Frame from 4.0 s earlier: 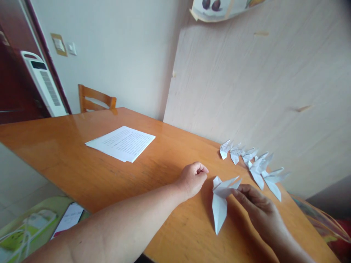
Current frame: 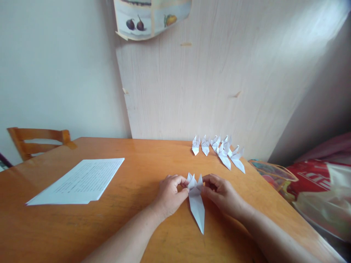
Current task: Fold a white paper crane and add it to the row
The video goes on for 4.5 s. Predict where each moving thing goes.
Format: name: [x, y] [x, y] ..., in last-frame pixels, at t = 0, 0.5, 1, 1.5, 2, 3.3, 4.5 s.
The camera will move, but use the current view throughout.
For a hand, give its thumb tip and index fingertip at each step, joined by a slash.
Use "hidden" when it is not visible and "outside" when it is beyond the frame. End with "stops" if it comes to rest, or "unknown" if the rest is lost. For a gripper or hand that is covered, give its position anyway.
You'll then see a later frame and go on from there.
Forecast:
right hand: [202, 188]/[201, 189] [206, 188]/[205, 191] [208, 188]/[209, 191] [205, 188]/[208, 189] [202, 191]/[205, 193] [204, 192]/[201, 195] [203, 188]/[200, 191]

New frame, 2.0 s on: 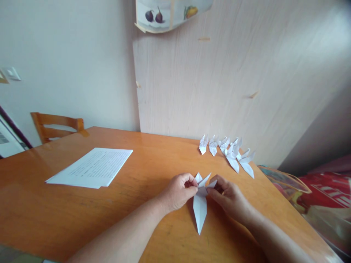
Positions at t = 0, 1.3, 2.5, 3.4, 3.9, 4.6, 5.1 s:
right hand: [208, 189]/[211, 192] [210, 191]/[207, 193] [210, 187]/[206, 189] [205, 189]/[203, 191] [206, 189]/[206, 193] stops

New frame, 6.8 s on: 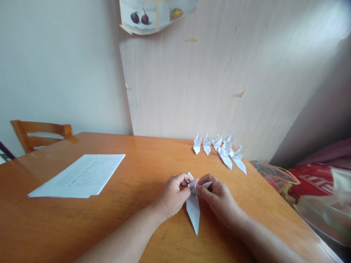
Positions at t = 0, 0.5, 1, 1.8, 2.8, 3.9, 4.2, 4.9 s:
left hand: [191, 189]/[196, 187] [188, 183]/[194, 188] [187, 188]/[192, 181] [187, 185]/[183, 187] [187, 185]/[184, 185] [187, 184]/[182, 181] [187, 185]/[182, 181] [187, 178]/[183, 174]
right hand: [198, 186]/[199, 187] [197, 188]/[198, 189] [197, 187]/[198, 189] [197, 183]/[198, 184] [197, 185]/[199, 185] [198, 188]/[200, 187] [199, 188]/[200, 187] [201, 181]/[203, 176]

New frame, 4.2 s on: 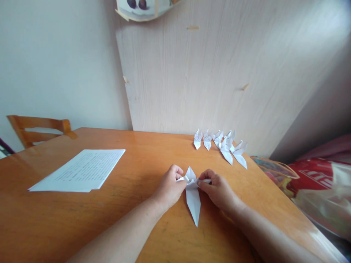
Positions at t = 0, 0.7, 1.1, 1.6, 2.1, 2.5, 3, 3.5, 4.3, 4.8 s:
white paper crane: [192, 193] [193, 193] [194, 194] [194, 194] [193, 194] [194, 194] [197, 192] [197, 192] [199, 199] [198, 198]
left hand: [187, 180]/[183, 176] [188, 173]/[183, 169] [191, 168]/[187, 167] [185, 164]/[186, 169] [182, 176]/[183, 176] [183, 187]/[188, 181] [189, 180]/[190, 179] [191, 180]/[191, 181] [197, 185]/[194, 189] [199, 185]/[198, 189]
right hand: [199, 183]/[200, 182] [202, 175]/[204, 171] [200, 175]/[203, 172] [212, 167]/[206, 174] [210, 174]/[209, 178] [203, 189]/[206, 188] [200, 181]/[202, 184] [201, 180]/[202, 182] [202, 183]/[201, 181] [201, 186]/[199, 184]

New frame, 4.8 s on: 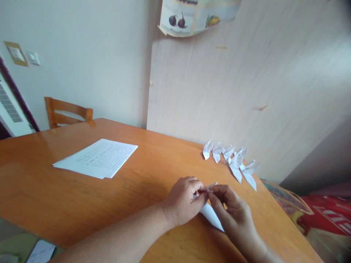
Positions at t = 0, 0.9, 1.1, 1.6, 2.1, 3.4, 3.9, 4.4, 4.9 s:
left hand: [208, 195]/[207, 198] [211, 193]/[208, 201] [211, 195]/[208, 201] [211, 195]/[210, 200] [212, 195]/[208, 200] [211, 193]/[208, 202] [201, 185]/[204, 188] [203, 188]/[203, 187] [199, 177]/[198, 181]
right hand: [211, 197]/[209, 193] [217, 194]/[212, 198] [218, 190]/[216, 198] [213, 192]/[214, 198] [212, 194]/[212, 201] [218, 193]/[216, 201] [227, 186]/[226, 186] [206, 202]/[204, 192] [202, 198]/[203, 192]

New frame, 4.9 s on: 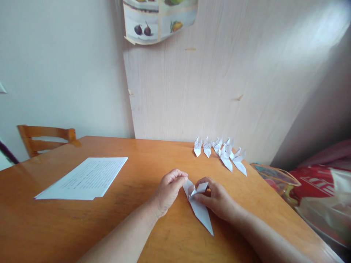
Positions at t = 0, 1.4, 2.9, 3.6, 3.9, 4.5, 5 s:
left hand: [188, 177]/[188, 181] [188, 180]/[190, 183] [188, 181]/[191, 183] [186, 180]/[189, 185] [187, 180]/[190, 185] [189, 181]/[193, 187] [189, 182]/[193, 187]
right hand: [196, 196]/[197, 189] [195, 194]/[198, 191] [194, 194]/[198, 190] [203, 187]/[203, 177] [199, 187]/[197, 181] [196, 187]/[193, 184] [196, 188]/[194, 185]

